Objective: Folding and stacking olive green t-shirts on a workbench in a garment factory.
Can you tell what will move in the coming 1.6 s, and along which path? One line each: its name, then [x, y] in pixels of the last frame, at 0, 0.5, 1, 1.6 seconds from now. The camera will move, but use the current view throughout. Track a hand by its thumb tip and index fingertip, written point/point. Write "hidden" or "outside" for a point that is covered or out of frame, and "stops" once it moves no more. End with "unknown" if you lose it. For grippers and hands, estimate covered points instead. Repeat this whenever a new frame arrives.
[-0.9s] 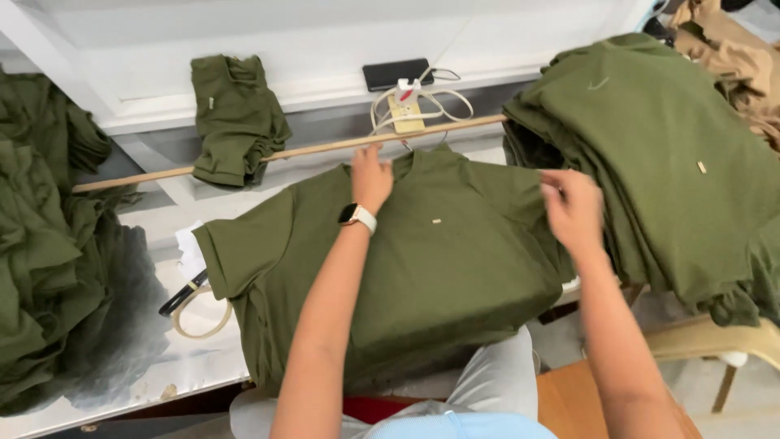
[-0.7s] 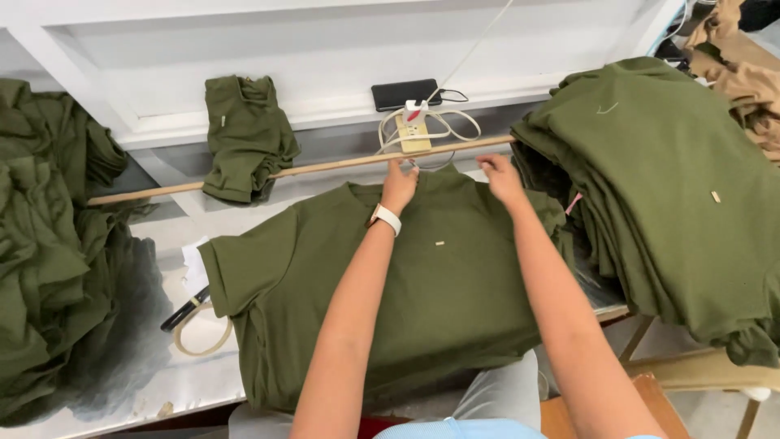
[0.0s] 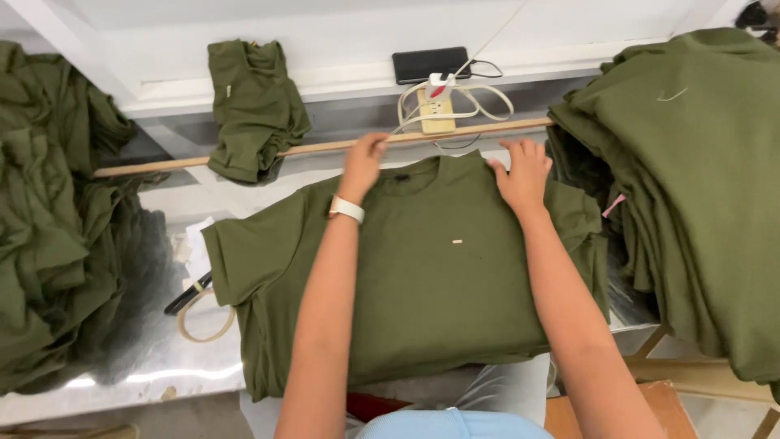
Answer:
left hand: [387, 146]/[392, 141] [344, 156]/[339, 162] [352, 163]/[343, 166] [281, 218]/[278, 185]
right hand: [488, 162]/[498, 147] [455, 145]/[459, 154] [444, 154]/[452, 155] [556, 159]/[560, 154]

